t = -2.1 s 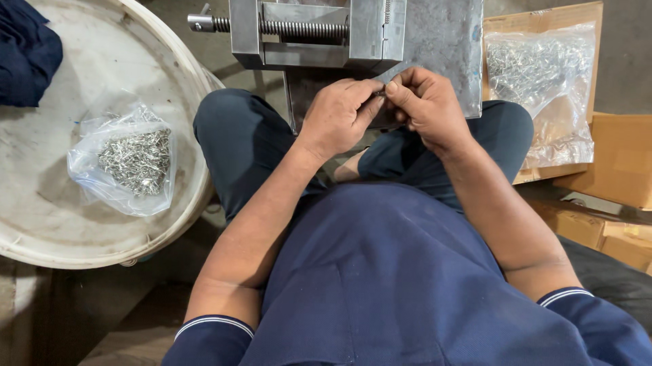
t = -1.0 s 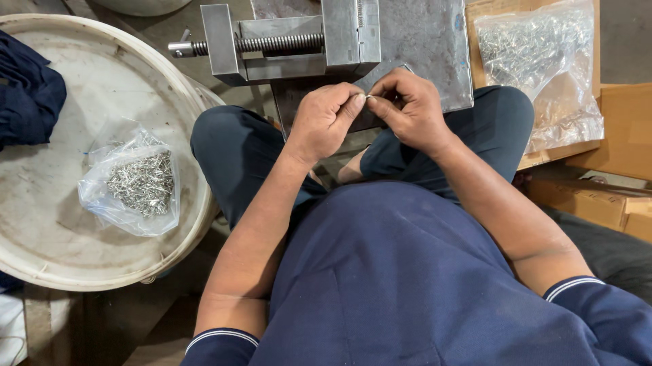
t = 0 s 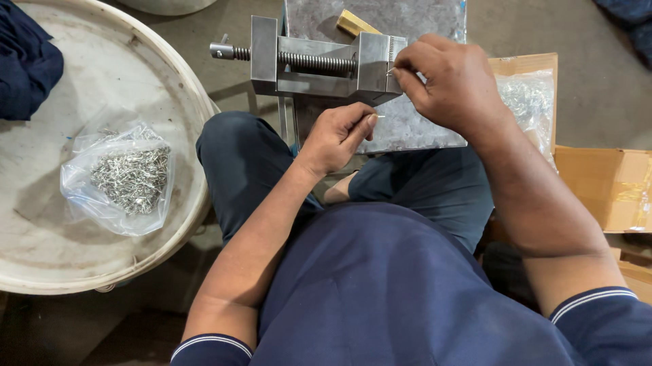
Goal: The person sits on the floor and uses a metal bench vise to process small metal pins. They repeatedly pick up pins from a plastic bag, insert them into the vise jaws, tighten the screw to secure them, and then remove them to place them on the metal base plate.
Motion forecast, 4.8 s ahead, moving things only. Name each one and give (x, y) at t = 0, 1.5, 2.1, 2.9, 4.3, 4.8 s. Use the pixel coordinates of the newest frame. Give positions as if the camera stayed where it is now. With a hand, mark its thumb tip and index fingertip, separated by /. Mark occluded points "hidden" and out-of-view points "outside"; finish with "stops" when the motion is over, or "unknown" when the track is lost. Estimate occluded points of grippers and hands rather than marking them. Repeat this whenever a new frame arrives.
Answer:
small metal pin: (380, 116) (381, 120) (391, 76) hidden hidden hidden
left hand: (375, 120)/(375, 122) (378, 125)/(376, 132) (375, 124)/(375, 123) (376, 127)/(373, 127) (384, 139)/(373, 134) (382, 136)/(375, 130)
right hand: (397, 71)/(402, 67) (389, 118)/(393, 113) (397, 76)/(401, 73) (419, 104)/(419, 96) (389, 122)/(389, 119) (395, 119)/(399, 114)

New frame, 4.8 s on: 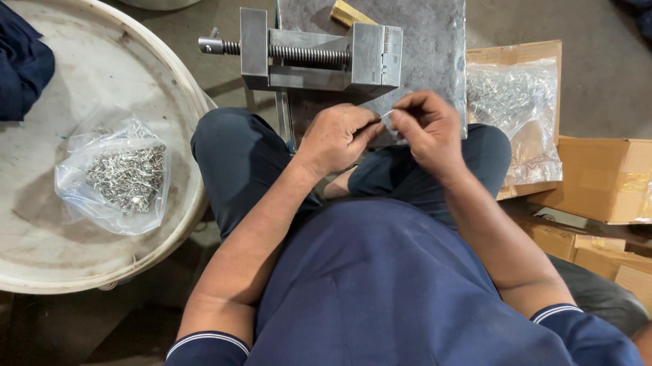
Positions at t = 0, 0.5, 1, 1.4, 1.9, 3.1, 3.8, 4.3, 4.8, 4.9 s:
small metal pin: (387, 114) (390, 67) (390, 75) hidden hidden hidden hidden hidden hidden hidden
clear plastic bag of pins: (513, 116) (513, 116) (513, 116) (513, 116) (506, 127) (476, 134) (481, 130) (469, 131) stops
left hand: (382, 128)/(375, 121) (380, 131)/(375, 120) (382, 133)/(376, 123) (351, 130)/(345, 124) (339, 122)/(334, 109) (352, 121)/(343, 108) (352, 119)/(346, 105) (358, 121)/(351, 107) stops
right hand: (396, 110)/(399, 104) (400, 68)/(403, 63) (417, 81)/(416, 71) (526, 147)/(528, 146) (475, 150)/(485, 139) (460, 156)/(467, 153) (459, 162)/(460, 157) (456, 161)/(459, 155) (453, 167)/(456, 159) (452, 165)/(455, 158)

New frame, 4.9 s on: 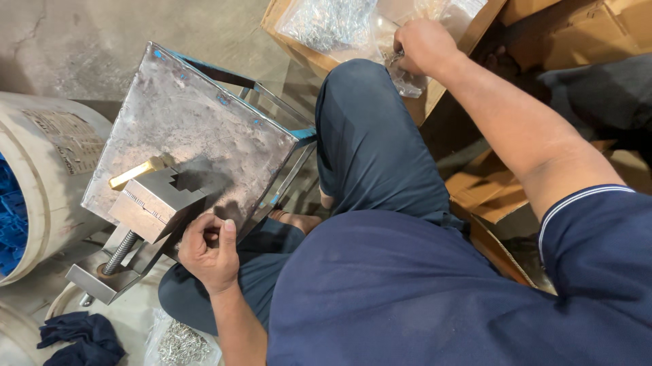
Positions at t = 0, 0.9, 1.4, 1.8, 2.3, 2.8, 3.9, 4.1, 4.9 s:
clear plastic bag of pins: (365, 26) (370, 24) (369, 23) (369, 13) (329, 35) stops
handful of metal pins: hidden (393, 48) (398, 45) (402, 43) (380, 12) (252, 127) (253, 135) stops
left hand: (232, 218)/(217, 217) (239, 220)/(225, 219) (239, 220)/(225, 219) (236, 217)/(222, 217) (245, 225)/(230, 224) (242, 224)/(228, 222) (239, 229)/(224, 220) (240, 219)/(226, 212) (237, 233)/(232, 230)
right hand: (405, 62)/(402, 50) (392, 61)/(392, 42) (391, 53)/(390, 47) (398, 32)/(399, 25) (383, 20)/(383, 8) (248, 144)/(243, 133) (243, 184)/(238, 176) (238, 212)/(235, 206) (237, 217)/(235, 211)

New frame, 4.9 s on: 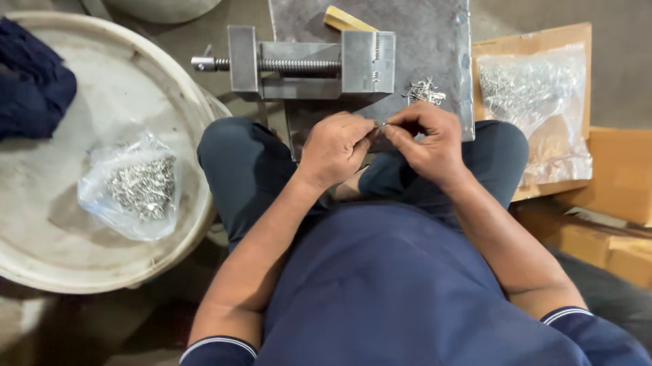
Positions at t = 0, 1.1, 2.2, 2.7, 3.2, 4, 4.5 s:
handful of metal pins: (424, 94) (424, 94) (424, 94) (424, 94) (424, 94) (411, 74) (419, 76)
small metal pin: (381, 125) (386, 85) (376, 72) hidden hidden hidden hidden
left hand: (375, 136)/(375, 129) (373, 123)/(370, 117) (375, 126)/(368, 119) stops
right hand: (388, 125)/(392, 120) (394, 85)/(399, 81) (384, 74)/(386, 70) (426, 78)/(426, 67) (429, 116)/(432, 104) (430, 76)/(426, 67) (408, 116)/(408, 106)

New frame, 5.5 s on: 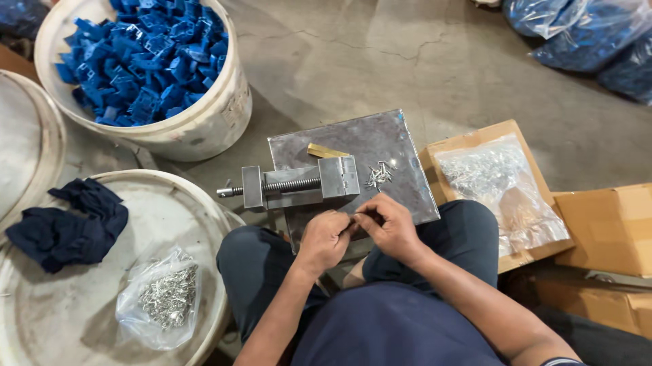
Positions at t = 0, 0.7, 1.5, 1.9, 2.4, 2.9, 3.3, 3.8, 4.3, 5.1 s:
small metal pin: (352, 217) (350, 182) hidden hidden hidden hidden hidden hidden hidden hidden
small metal pin: hidden hidden hidden hidden hidden (355, 226) (355, 228) (354, 225) (353, 222) (342, 192)
left hand: (354, 229)/(347, 229) (352, 223)/(347, 216) (351, 225)/(346, 218) (347, 224)/(343, 218) (351, 233)/(348, 220) (355, 235)/(355, 231) (355, 234)/(353, 231) (351, 230)/(346, 230) (349, 228)/(344, 224) (349, 228)/(344, 221)
right hand: (359, 218)/(361, 214) (353, 181)/(355, 178) (384, 191)/(384, 185) (374, 215)/(374, 206) (367, 221)/(369, 220) (361, 222)/(361, 228) (360, 224)/(358, 228) (361, 221)/(360, 221) (357, 217)/(360, 212) (347, 190)/(348, 188)

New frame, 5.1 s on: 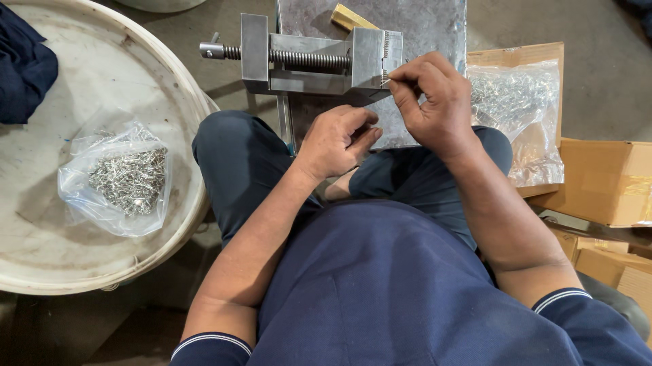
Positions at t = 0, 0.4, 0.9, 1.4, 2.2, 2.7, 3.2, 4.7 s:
right hand: (393, 80)/(396, 77) (396, 77)/(398, 74) (397, 71)/(399, 68) (397, 69)/(399, 66) (394, 96)/(392, 83) (400, 108)/(404, 102) (395, 106)/(398, 99) (403, 108)/(405, 99)

